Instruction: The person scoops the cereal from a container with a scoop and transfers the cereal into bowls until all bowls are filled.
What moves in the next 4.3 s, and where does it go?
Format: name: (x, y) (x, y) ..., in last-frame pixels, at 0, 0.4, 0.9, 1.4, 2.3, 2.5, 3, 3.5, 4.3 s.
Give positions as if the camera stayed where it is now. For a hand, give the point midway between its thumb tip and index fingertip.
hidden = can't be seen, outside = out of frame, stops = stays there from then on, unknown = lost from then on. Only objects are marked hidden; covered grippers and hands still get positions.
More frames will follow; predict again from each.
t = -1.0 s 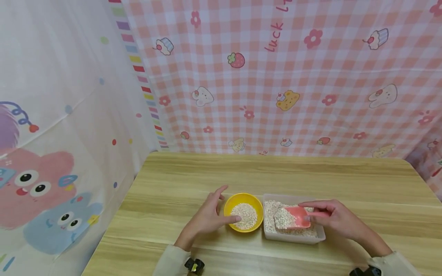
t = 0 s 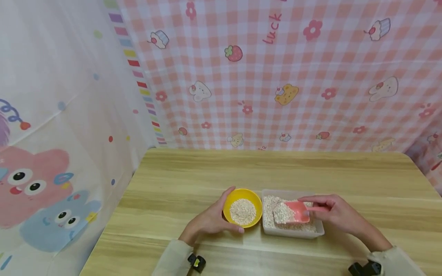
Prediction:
pink plastic scoop: (298, 212) (299, 209) (296, 201) (280, 198) (265, 197) (263, 197) stops
right hand: (298, 203) (299, 201) (296, 193) (282, 191) (264, 191) (262, 191) (260, 193) stops

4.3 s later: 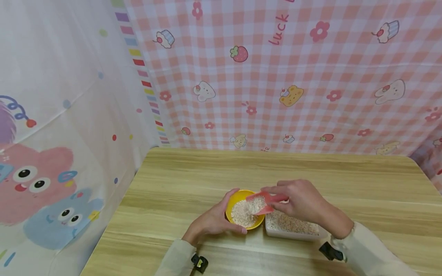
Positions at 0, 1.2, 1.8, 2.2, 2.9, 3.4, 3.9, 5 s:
pink plastic scoop: (265, 202) (267, 201) (271, 201) (281, 201) (301, 210) (307, 212) (313, 214) (308, 219)
left hand: (241, 204) (241, 204) (241, 204) (241, 204) (241, 204) (241, 204) (240, 203) (258, 202)
right hand: (262, 196) (263, 198) (269, 196) (278, 196) (297, 203) (302, 206) (307, 210) (303, 215)

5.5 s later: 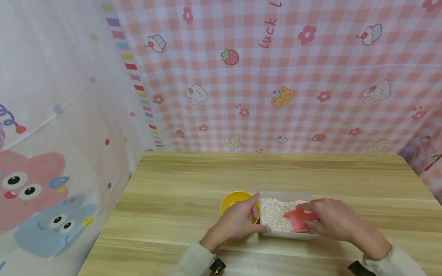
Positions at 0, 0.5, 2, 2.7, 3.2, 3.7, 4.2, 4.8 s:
pink plastic scoop: (300, 219) (298, 219) (293, 215) stops
left hand: (262, 206) (263, 206) (263, 206) (263, 206) (263, 207) (263, 207) (263, 206) (252, 201)
right hand: (295, 215) (291, 215) (288, 209) stops

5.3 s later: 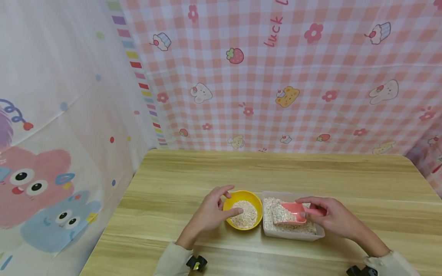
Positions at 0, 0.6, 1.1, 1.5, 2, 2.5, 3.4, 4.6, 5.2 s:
pink plastic scoop: (296, 213) (296, 213) (296, 213) (296, 213) (296, 213) (297, 211) (298, 203) (273, 193) (260, 196)
left hand: (238, 195) (231, 197) (234, 203) stops
right hand: (294, 206) (293, 206) (293, 206) (293, 206) (293, 206) (294, 204) (297, 198) (271, 188) (259, 191)

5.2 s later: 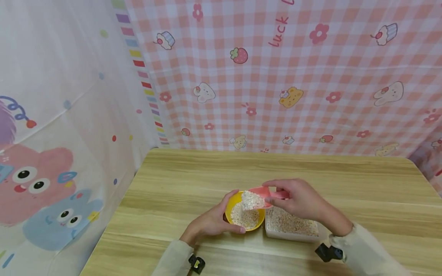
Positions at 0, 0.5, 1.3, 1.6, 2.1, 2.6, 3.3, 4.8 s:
pink plastic scoop: (262, 197) (259, 200) (258, 198) (257, 197) (260, 195) (263, 194) (264, 193) (296, 198)
right hand: (262, 192) (258, 194) (255, 193) (255, 192) (257, 190) (259, 190) (261, 189) (294, 194)

